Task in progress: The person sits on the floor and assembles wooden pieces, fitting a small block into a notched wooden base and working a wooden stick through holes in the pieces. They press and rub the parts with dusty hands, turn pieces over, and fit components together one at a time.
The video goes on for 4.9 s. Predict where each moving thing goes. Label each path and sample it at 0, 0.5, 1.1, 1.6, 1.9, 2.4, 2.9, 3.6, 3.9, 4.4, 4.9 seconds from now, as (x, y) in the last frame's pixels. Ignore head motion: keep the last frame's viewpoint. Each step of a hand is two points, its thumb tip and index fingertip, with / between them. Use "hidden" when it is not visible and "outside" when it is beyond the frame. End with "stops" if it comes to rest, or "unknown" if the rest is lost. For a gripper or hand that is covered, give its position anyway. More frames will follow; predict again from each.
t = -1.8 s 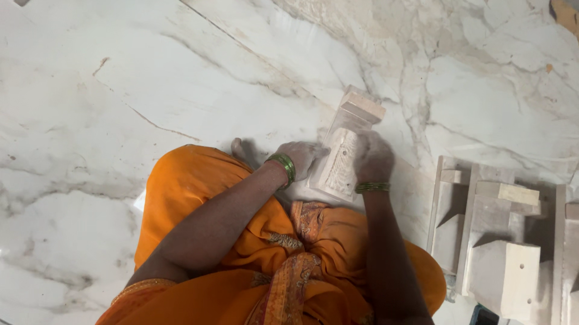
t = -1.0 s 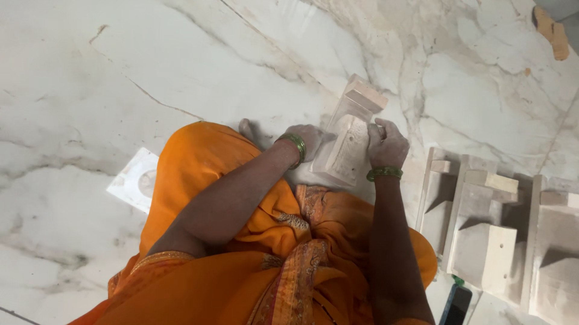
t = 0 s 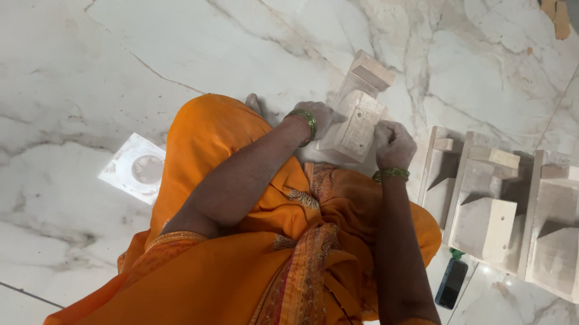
small piece of sandpaper: (384, 133) (371, 141) (369, 150) (367, 158) (366, 162) (374, 140) (381, 119) (358, 85) (363, 95) (372, 110) (379, 124)
left hand: (321, 121)/(347, 119) (314, 123)/(343, 119) (312, 124)/(340, 120) (309, 124)/(339, 119) (305, 128)/(339, 119) (307, 132)/(332, 114) (309, 130)/(338, 120) (309, 110)/(325, 92) (314, 104)/(329, 83) (315, 120)/(333, 114) (344, 151)/(338, 100)
right hand: (378, 125)/(380, 123) (371, 130)/(366, 132) (344, 143)/(343, 142) (334, 156)/(332, 157) (363, 157)/(367, 159) (331, 136)/(327, 134) (379, 117)/(378, 114) (354, 82)/(356, 78) (326, 146)/(320, 150) (346, 130)/(338, 134) (375, 119)/(382, 115)

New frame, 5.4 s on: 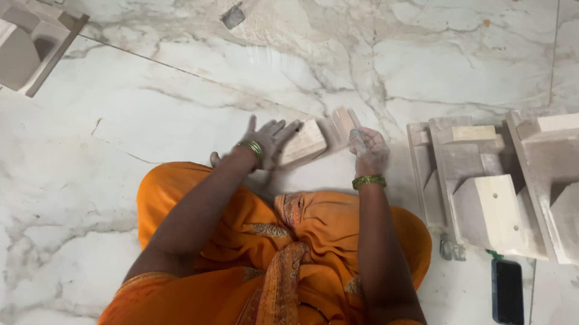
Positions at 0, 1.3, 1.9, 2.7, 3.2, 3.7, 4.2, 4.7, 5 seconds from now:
small piece of sandpaper: (357, 140) (350, 142) (339, 153) (354, 143) (349, 141) (360, 145) (362, 149) (363, 152) (364, 154)
left hand: (286, 176)/(298, 122) (304, 161)/(294, 117) stops
right hand: (354, 134)/(361, 128) (345, 144)/(346, 143) (338, 157)/(336, 156) (350, 145)/(351, 144) (344, 140)/(347, 143) (354, 145)/(358, 145) (358, 160)/(363, 163) (356, 168)/(356, 173) (359, 156)/(363, 156)

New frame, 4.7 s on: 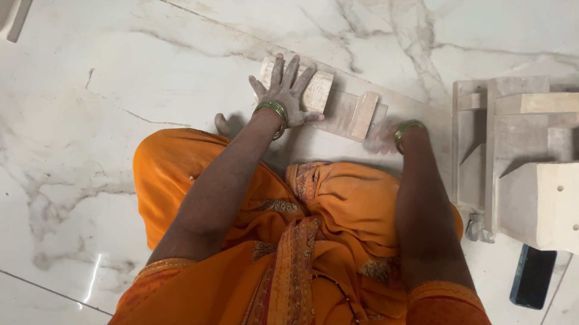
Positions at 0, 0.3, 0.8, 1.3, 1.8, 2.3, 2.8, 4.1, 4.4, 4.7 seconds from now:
small piece of sandpaper: (390, 112) (391, 114) (386, 103) (390, 108) (376, 103) (361, 97) (380, 97) hidden (355, 100) (358, 97)
left hand: (325, 121)/(313, 68) (325, 121)/(313, 66) (327, 122)/(315, 67) (327, 121)/(315, 67) (331, 123)/(318, 70) (332, 128)/(320, 77) stops
right hand: (381, 129)/(379, 135) (385, 116)/(390, 115) (389, 100)/(392, 103) (391, 108)/(394, 110) (390, 112)/(393, 116) (359, 99)/(358, 94) (374, 95)/(379, 79) (353, 109)/(353, 105) (351, 109)/(354, 100) (353, 99)/(353, 96)

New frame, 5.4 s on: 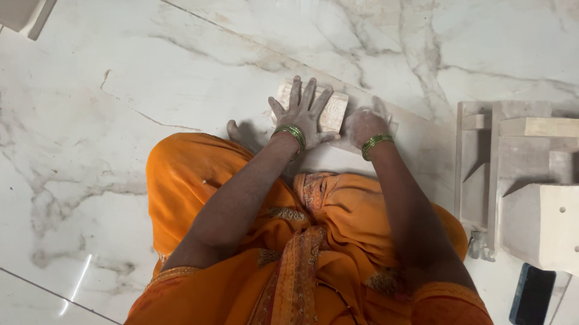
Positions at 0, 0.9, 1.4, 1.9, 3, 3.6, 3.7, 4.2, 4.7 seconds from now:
right hand: (355, 125)/(357, 129) (361, 113)/(362, 115) (353, 107)/(356, 108) (354, 111)/(356, 108) (360, 127)/(367, 121) (356, 125)/(365, 124) (359, 119)/(361, 118) (360, 100)/(363, 101) (354, 110)/(355, 107)

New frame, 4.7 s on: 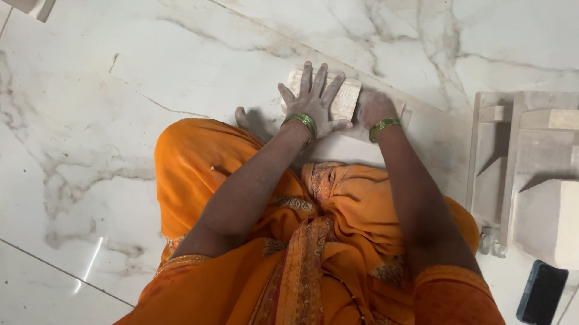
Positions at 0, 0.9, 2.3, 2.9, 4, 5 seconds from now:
right hand: (364, 100)/(366, 96) (365, 111)/(369, 111) (365, 104)/(365, 94) (353, 126)/(366, 122) (348, 122)/(349, 95) (361, 132)/(361, 131)

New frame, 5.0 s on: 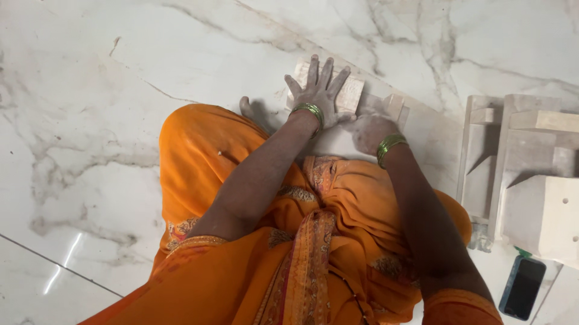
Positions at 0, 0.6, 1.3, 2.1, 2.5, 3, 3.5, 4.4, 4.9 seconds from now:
wooden bracket with base, large block and small block: (353, 101) (353, 102) (353, 101) (353, 101) (353, 101) (352, 100) (346, 101) (344, 107) (340, 103)
small piece of sandpaper: hidden hidden hidden hidden hidden hidden (390, 126) (415, 108) hidden
left hand: (353, 121)/(346, 69) (355, 123)/(347, 70) (354, 120)/(346, 68) (354, 120)/(346, 68) (354, 121)/(347, 68) (354, 120)/(346, 68) (324, 131)/(338, 67) (326, 109)/(319, 71) (325, 105)/(314, 68)
right hand: (357, 130)/(357, 131) (347, 125)/(355, 125) (345, 148)/(344, 146) (357, 139)/(347, 137) (366, 135)/(348, 131) (361, 127)/(364, 125) (383, 133)/(388, 124) (422, 105)/(422, 102) (393, 113)/(387, 116)

